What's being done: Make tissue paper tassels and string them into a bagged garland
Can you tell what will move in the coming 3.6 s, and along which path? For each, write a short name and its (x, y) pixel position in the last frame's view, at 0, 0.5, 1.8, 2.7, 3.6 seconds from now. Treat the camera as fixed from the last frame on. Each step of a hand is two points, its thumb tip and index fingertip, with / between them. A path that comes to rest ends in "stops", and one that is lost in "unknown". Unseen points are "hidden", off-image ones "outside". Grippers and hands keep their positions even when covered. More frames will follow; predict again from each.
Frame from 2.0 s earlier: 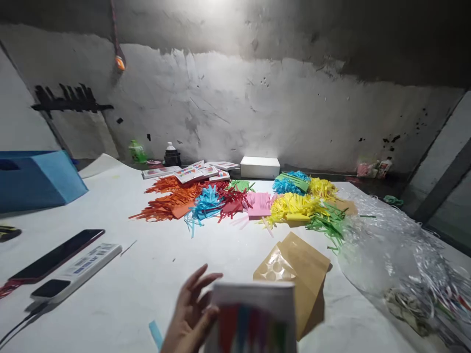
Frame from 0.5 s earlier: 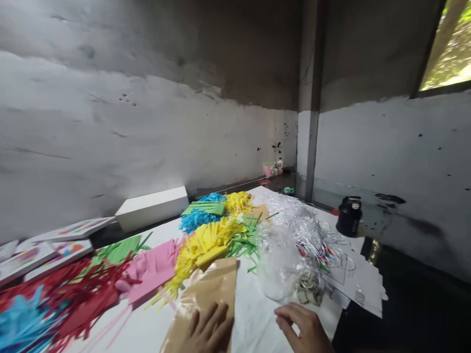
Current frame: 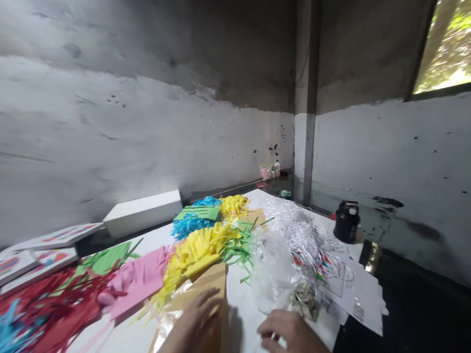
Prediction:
stack of brown cellophane-front bags: (195, 312) (192, 334) stops
stack of green fringed tissue: (240, 245) (240, 245) (230, 326) outside outside
left hand: (216, 311)/(223, 303) (231, 268)/(230, 265) (212, 290)/(210, 307) outside outside
right hand: (266, 337)/(257, 338) (258, 270)/(262, 253) (306, 278)/(309, 280) outside outside

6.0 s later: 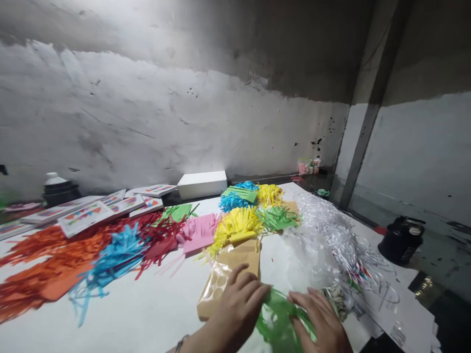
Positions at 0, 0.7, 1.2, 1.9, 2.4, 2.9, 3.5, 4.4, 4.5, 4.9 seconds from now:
green fringed tissue tassel sheet: (281, 319) outside outside outside outside outside outside outside stops
left hand: (265, 302)/(280, 301) outside outside outside outside outside outside outside outside outside
right hand: (288, 319)/(278, 297) outside outside outside outside (295, 341)/(279, 318) outside outside outside outside

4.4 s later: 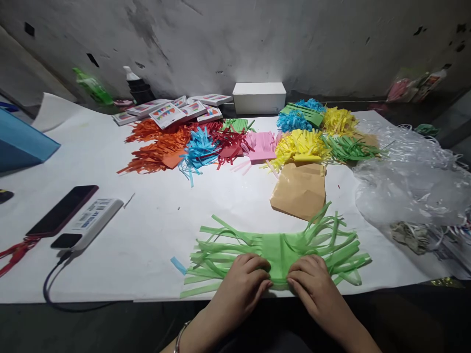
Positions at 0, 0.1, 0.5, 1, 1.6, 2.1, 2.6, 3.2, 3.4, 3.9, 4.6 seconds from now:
green fringed tissue tassel sheet: (277, 259) (278, 259) (276, 259) (278, 258) (273, 247) (275, 243) (273, 246) (270, 249) (273, 254) (271, 251) (275, 254)
left hand: (267, 280)/(272, 285) (268, 280)/(272, 286) (265, 276)/(270, 281) (260, 269)/(267, 273) (260, 235)/(259, 241) (272, 253)/(275, 255) (257, 244)/(256, 251) (264, 251)/(267, 256) (264, 260)/(265, 262) (259, 248)/(260, 252) (265, 254)/(262, 260)
right hand: (292, 277)/(288, 287) (292, 276)/(288, 286) (288, 273)/(286, 252) (294, 271)/(286, 272) (284, 248)/(282, 248) (284, 254)/(279, 255) (288, 238)/(288, 246) (278, 252)/(276, 258) (289, 257)/(281, 260) (284, 251)/(281, 258) (292, 254)/(286, 261)

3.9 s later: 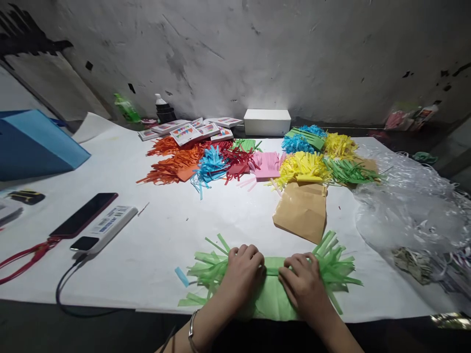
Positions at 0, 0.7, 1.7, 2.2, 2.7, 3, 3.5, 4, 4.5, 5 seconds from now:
green fringed tissue tassel sheet: (272, 269) (276, 272) (329, 259) (364, 268) (413, 281) (377, 262) (360, 271) (387, 291) (353, 306) (335, 316)
green fringed tissue tassel sheet: (273, 301) (273, 301) (274, 263) (267, 259) stops
crumpled clear plastic bag: (395, 220) (395, 220) (395, 220) (395, 220) (395, 220) (394, 207) (365, 217) (388, 237) stops
left hand: (261, 265)/(262, 269) (266, 272)/(264, 278) (258, 263)/(268, 261) unknown
right hand: (285, 269)/(282, 276) (293, 272)/(287, 280) (379, 256)/(374, 248) unknown

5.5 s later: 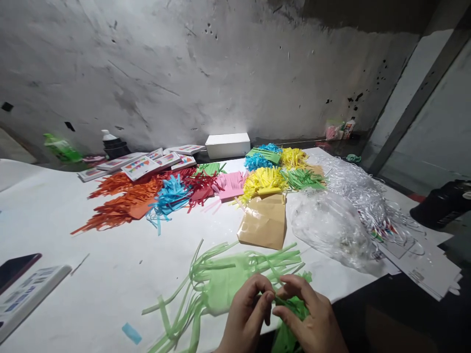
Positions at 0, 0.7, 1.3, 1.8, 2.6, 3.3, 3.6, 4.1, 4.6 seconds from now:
green fringed tissue tassel sheet: (287, 319) (254, 323) (122, 303) stops
green fringed tissue tassel sheet: (225, 280) (225, 280) (221, 290) (225, 291) (239, 288) (234, 290) stops
left hand: (273, 290)/(273, 305) (244, 309)/(240, 328) (114, 267)/(113, 259) (208, 304)/(209, 277) (235, 311)/(243, 293) (220, 295)/(222, 305) (224, 279)/(222, 288) (228, 300)/(230, 305) (220, 284)/(219, 293)
right hand: (279, 303)/(279, 291) (256, 322)/(255, 336) (241, 301)/(230, 295) (256, 305)/(245, 311) (262, 283)/(260, 269) (245, 284)/(245, 294) (244, 273)/(241, 274) (238, 297)/(234, 303) (247, 271)/(248, 282)

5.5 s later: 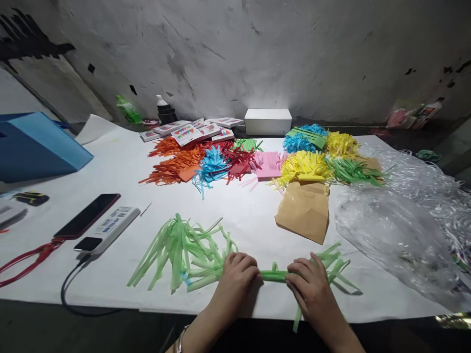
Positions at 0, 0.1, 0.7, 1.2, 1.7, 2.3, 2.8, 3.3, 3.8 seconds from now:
green fringed tissue tassel sheet: (274, 276) (273, 274) (276, 306) (275, 312) (278, 318) (278, 315) (286, 323) (294, 333) (301, 342)
left hand: (258, 271)/(260, 278) (257, 269)/(258, 275) (272, 314)/(270, 309) (261, 307)/(264, 315) (272, 312)/(274, 324) (270, 311)/(275, 320) (278, 319)/(290, 326) (285, 329)/(294, 337) (303, 344)/outside
right hand: (290, 275)/(284, 280) (290, 270)/(286, 278) (279, 313)/(284, 316) (292, 306)/(287, 315) (295, 322)/(282, 320) (290, 317)/(281, 312) (297, 323)/(290, 334) (308, 337)/(295, 333) (319, 350)/(305, 341)

